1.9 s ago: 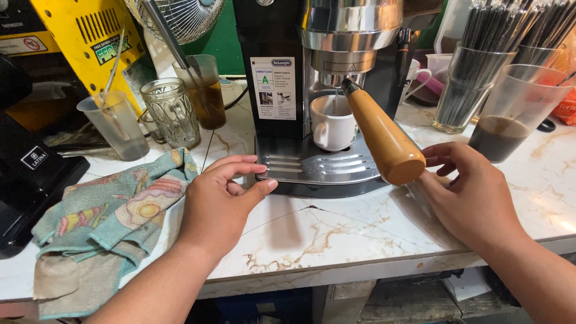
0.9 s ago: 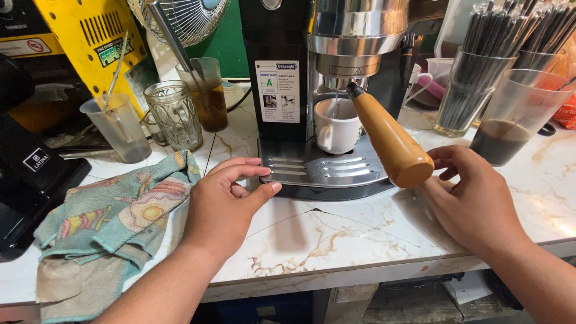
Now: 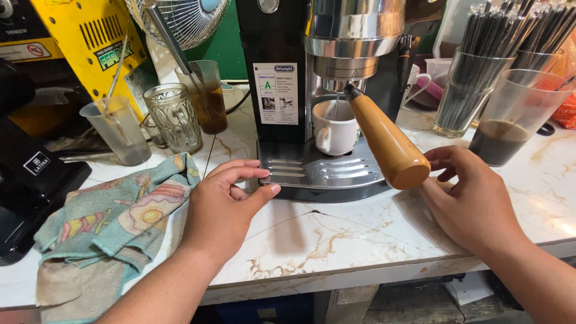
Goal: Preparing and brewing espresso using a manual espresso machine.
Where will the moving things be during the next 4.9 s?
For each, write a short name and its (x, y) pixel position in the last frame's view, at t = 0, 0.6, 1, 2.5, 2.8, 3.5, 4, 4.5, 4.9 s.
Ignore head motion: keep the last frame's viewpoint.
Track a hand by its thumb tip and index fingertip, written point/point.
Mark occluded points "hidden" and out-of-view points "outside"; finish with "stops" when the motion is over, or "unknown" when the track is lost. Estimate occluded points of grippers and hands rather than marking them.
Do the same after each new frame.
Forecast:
left hand: (274, 190)/(267, 183) (274, 191)/(266, 186) (273, 191)/(266, 183) (274, 192)/(267, 184) (277, 189)/(268, 177) (276, 190)/(268, 183) (275, 193)/(268, 186) (269, 189)/(265, 181) (256, 184)/(259, 176)

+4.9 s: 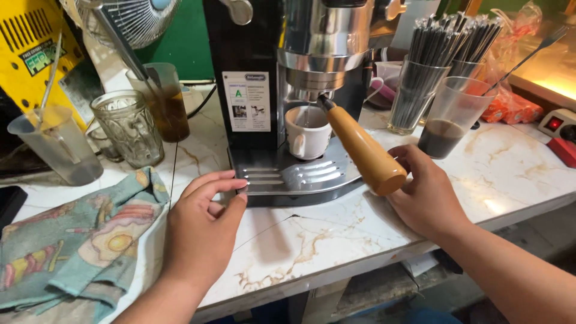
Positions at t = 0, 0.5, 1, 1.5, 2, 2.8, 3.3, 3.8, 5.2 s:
left hand: (243, 197)/(244, 189) (235, 199)/(237, 186) (243, 197)/(238, 181) (245, 198)/(242, 183) (244, 197)/(239, 183) (246, 208)/(243, 185) (247, 209)/(242, 182) (248, 216)/(242, 187) (252, 209)/(242, 184)
right hand: (384, 183)/(391, 156) (371, 185)/(381, 157) (370, 181)/(380, 157) (370, 192)/(381, 158) (365, 189)/(379, 158) (367, 182)/(381, 158) (370, 190)/(383, 160) (375, 189)/(382, 158) (367, 189)/(381, 156)

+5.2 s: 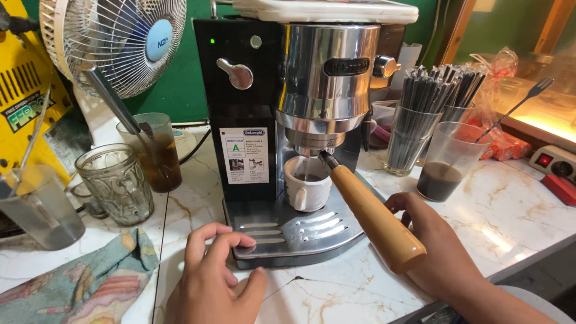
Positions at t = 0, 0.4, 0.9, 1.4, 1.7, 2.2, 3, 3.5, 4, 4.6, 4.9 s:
left hand: (261, 272)/(248, 244) (257, 235)/(241, 222) (261, 243)/(248, 230) (260, 242)/(247, 226) stops
right hand: (379, 241)/(389, 205) (385, 232)/(389, 201) (384, 231)/(384, 194) (379, 233)/(381, 193) stops

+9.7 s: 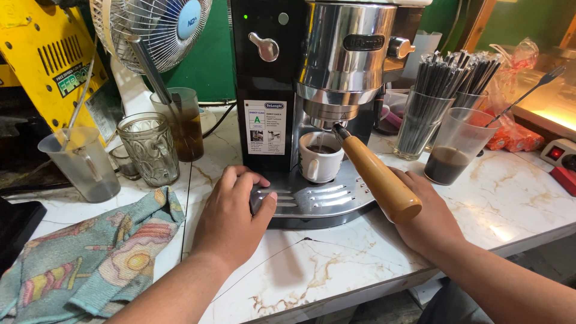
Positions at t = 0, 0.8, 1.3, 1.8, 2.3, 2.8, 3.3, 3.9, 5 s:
left hand: (271, 197)/(262, 184) (271, 197)/(262, 183) (272, 196)/(262, 184) (272, 196)/(262, 183) (273, 197)/(263, 184) (273, 198)/(263, 183) (272, 196)/(262, 183) (249, 46)/(256, 92) (253, 25)/(262, 68)

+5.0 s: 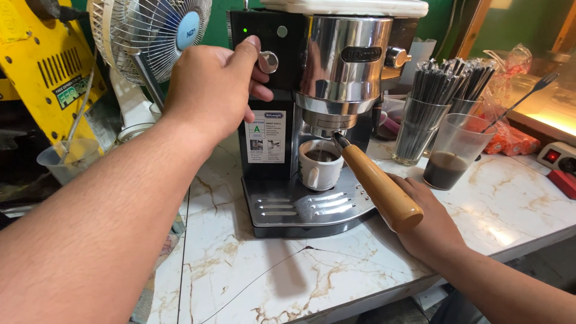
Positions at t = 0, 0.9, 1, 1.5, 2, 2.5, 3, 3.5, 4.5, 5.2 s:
small white ceramic cup: (320, 165) (320, 165) (320, 165) (320, 165) (320, 165) (320, 165) (323, 164) (329, 176) (461, 200) (462, 209)
left hand: (256, 39)/(265, 80) (249, 53)/(270, 82) (247, 56)/(271, 91) (299, 238)/(298, 210) stops
right hand: (384, 207)/(388, 175) (383, 209)/(387, 175) (382, 209)/(386, 174) (384, 208)/(385, 174) (406, 220)/(400, 194) (333, 196)/(320, 180) (329, 179)/(314, 185) (361, 187)/(350, 191) (507, 216)/(487, 227) (503, 224)/(491, 240)

